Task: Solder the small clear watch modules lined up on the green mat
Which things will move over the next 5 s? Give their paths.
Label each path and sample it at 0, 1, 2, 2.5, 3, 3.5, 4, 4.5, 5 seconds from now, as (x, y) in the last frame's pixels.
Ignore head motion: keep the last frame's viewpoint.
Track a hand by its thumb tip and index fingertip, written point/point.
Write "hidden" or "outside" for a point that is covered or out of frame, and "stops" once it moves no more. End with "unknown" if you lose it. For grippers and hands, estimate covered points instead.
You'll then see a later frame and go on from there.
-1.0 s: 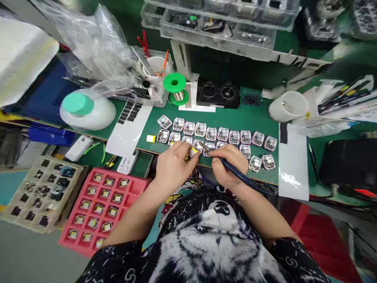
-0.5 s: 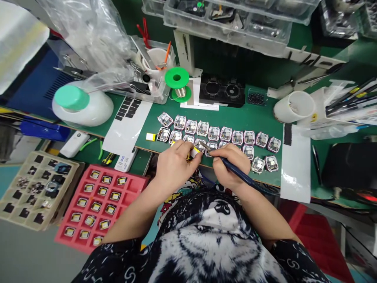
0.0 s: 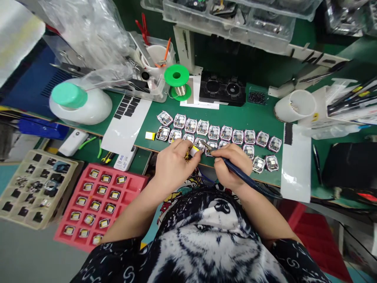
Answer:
bunch of small yellow-silver batteries: hidden hidden hidden hidden hidden hidden hidden (168, 155) (157, 161)
small silver battery with yellow tape: (194, 151) (193, 150) (193, 151) (193, 150) (192, 150) (192, 150) (192, 149) (185, 147) hidden
left hand: (198, 151)/(192, 150) (197, 151)/(192, 150) (197, 150)/(192, 150) (197, 150)/(192, 150) (196, 150)/(192, 150) (196, 150)/(191, 150) (196, 150)/(191, 149) (189, 151)/(185, 146) (158, 144)/(162, 154)

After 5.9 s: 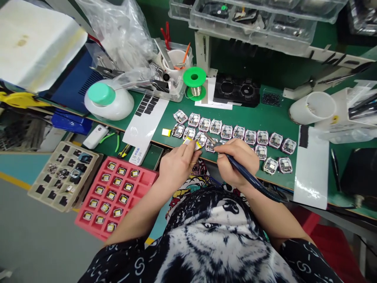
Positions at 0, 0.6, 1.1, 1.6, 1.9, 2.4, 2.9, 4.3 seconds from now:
dark blue soldering iron: (237, 165) (230, 158) (228, 157) (229, 158) (228, 158) (229, 157) (226, 159) (225, 162)
left hand: (198, 153)/(195, 143) (196, 148)/(193, 139) (197, 146)/(193, 138) stops
right hand: (221, 154)/(214, 151) (216, 149)/(210, 148) (216, 149)/(209, 147) (216, 149)/(209, 148) (215, 149)/(208, 148) (215, 149)/(209, 147) (213, 150)/(207, 149) (213, 153)/(207, 152)

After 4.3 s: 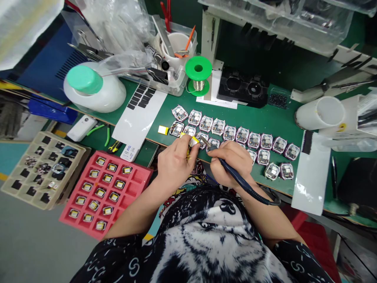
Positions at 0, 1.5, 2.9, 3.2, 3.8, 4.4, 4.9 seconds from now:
dark blue soldering iron: (229, 168) (236, 169) (217, 162) (232, 171) (235, 168) (235, 169) (220, 160)
bunch of small yellow-silver batteries: hidden (161, 151) hidden (161, 158) (157, 154) (171, 151) hidden
left hand: (197, 146)/(193, 138) (159, 130)/(175, 145) unknown
right hand: (215, 157)/(209, 157) (219, 156)/(213, 153) (210, 157)/(201, 149) (218, 158)/(212, 155) (219, 155)/(213, 152) (220, 155)/(213, 152) (206, 147)/(197, 145)

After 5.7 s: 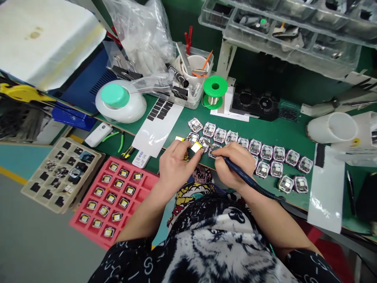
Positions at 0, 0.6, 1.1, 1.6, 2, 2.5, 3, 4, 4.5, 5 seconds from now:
dark blue soldering iron: (234, 167) (233, 167) (233, 168) (237, 155) (240, 154) (238, 155) (237, 156) (245, 154) (244, 154) (235, 157)
bunch of small yellow-silver batteries: hidden hidden hidden hidden hidden hidden hidden (167, 156) (161, 147) hidden
left hand: (201, 150)/(193, 146) (202, 149)/(194, 148) (201, 150)/(193, 147) (201, 150)/(193, 146) (201, 149)/(193, 146) (201, 149)/(193, 146) (201, 149)/(193, 146) (167, 140)/(174, 142) (175, 143)/(177, 135) (179, 147)/(181, 140)
right hand: (220, 156)/(213, 156) (220, 157)/(212, 156) (219, 157)/(212, 157) (219, 147)/(212, 151) (222, 147)/(215, 150) (219, 147)/(213, 151) (219, 147)/(213, 152) (226, 145)/(219, 147) (225, 145)/(218, 147) (216, 147)/(208, 150)

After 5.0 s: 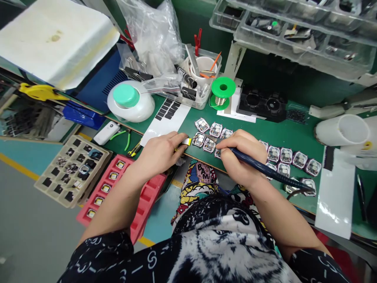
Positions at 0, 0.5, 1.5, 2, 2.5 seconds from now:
dark blue soldering iron: (244, 157) (233, 151) (230, 152) stops
right hand: (225, 147)/(216, 150) (215, 141)/(207, 145) (212, 143)/(206, 147) stops

